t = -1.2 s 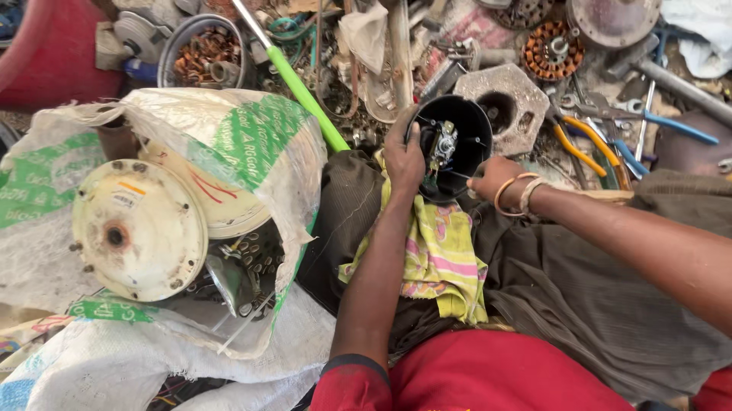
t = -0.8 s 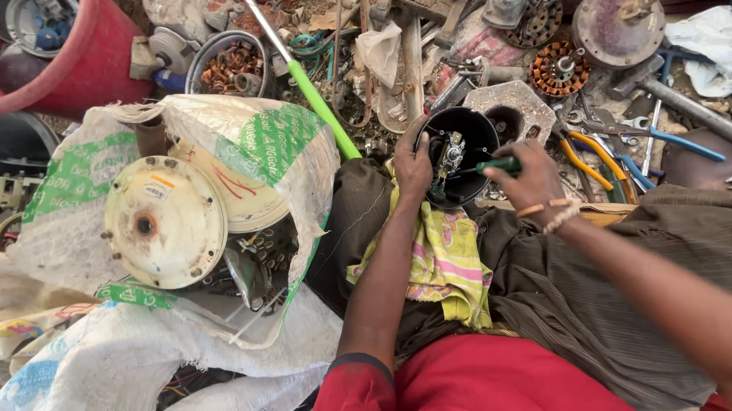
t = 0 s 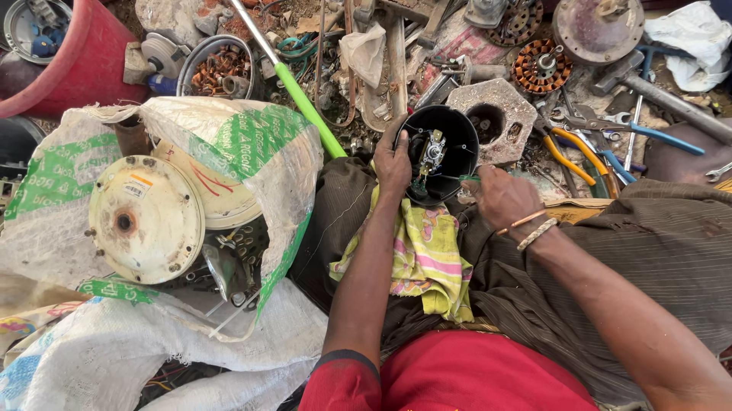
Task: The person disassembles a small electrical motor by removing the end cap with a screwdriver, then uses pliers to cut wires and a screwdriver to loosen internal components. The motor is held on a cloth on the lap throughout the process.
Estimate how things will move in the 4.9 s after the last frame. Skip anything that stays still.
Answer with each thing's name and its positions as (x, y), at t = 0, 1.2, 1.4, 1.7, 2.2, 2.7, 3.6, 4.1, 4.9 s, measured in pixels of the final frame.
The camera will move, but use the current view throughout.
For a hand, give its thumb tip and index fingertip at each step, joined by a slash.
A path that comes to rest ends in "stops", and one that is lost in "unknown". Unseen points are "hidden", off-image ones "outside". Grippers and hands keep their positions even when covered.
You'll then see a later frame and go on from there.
green-handled screwdriver: (465, 178) (472, 172) (470, 174) (479, 170) (478, 172) (487, 169) (438, 157) (434, 157) (431, 160)
left hand: (404, 133)/(401, 116) (402, 131)/(400, 116) (395, 129)/(393, 117) (377, 130)/(389, 118) (372, 131)/(390, 118) stops
right hand: (466, 190)/(472, 181) (473, 181)/(480, 167) (470, 182)/(478, 164) (480, 178)/(487, 166) (482, 176)/(492, 162) (491, 175)/(499, 162) (440, 162)/(446, 153) (436, 165)/(442, 157) (436, 177)/(448, 165)

